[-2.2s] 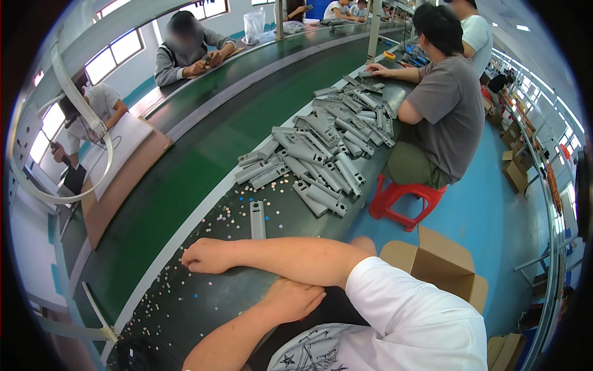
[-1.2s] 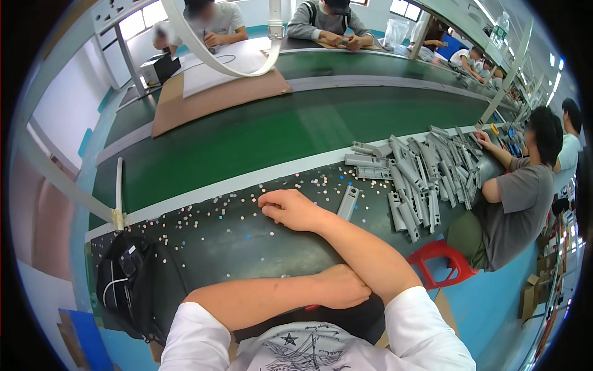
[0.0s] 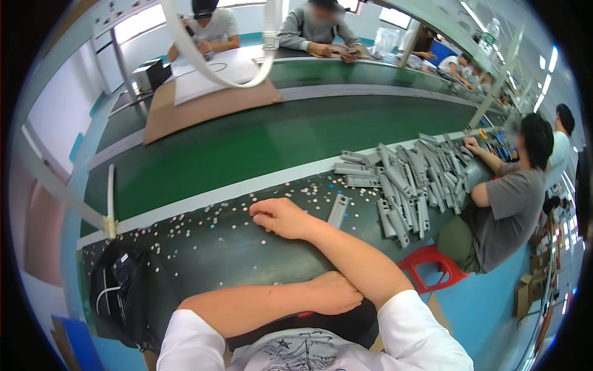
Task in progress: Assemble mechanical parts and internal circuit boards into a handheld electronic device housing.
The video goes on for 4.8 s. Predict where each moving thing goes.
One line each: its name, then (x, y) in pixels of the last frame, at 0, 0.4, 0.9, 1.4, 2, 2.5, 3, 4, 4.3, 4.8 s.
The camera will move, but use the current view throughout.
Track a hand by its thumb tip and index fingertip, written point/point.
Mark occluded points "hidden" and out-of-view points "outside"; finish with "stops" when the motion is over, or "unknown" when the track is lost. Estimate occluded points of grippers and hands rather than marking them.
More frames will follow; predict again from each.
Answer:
left hand: (356, 305)/(351, 299) (349, 306)/(348, 299) (345, 304)/(343, 300) (344, 303)/(345, 300) (344, 303)/(345, 299) (345, 304)/(346, 299) (346, 305)/(345, 300) (347, 305)/(348, 300) stops

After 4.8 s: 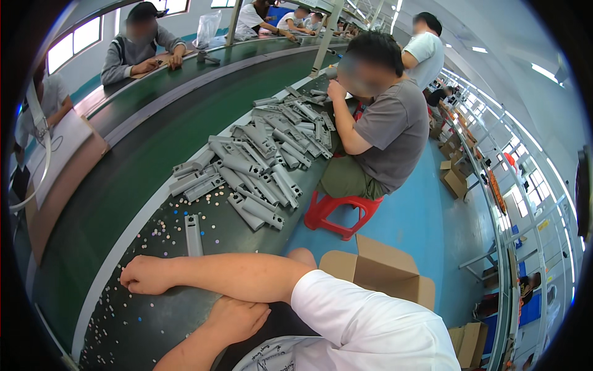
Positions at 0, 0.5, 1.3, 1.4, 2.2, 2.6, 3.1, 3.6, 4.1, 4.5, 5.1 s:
right hand: (134, 290)/(131, 289) (131, 288)/(129, 288) (132, 288)/(135, 289) (135, 291)/(135, 291) (145, 294)/(140, 291) (141, 291)/(137, 289) (135, 290)/(133, 289) (130, 290)/(129, 292) (125, 291)/(124, 292) (129, 291)/(129, 293) (135, 293)/(136, 294)

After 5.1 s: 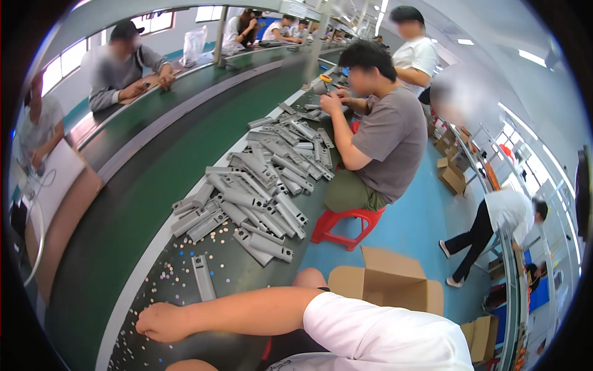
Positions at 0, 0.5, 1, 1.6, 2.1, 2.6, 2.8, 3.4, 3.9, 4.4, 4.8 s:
right hand: (150, 334)/(151, 334) (151, 333)/(146, 332) (154, 331)/(147, 329) (152, 334)/(145, 332) (144, 335)/(142, 335) (129, 333)/(123, 328) (119, 339)/(112, 335) (132, 334)/(126, 333) (140, 336)/(137, 337) (143, 338)/(141, 337) (148, 340)/(148, 337)

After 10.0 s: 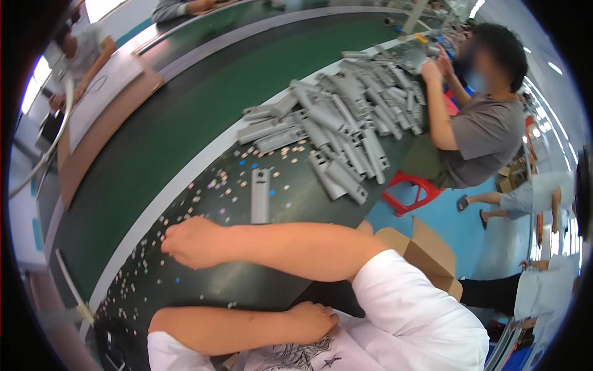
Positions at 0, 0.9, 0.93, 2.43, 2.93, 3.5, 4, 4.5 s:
right hand: (176, 255)/(173, 252) (171, 237)/(173, 236) stops

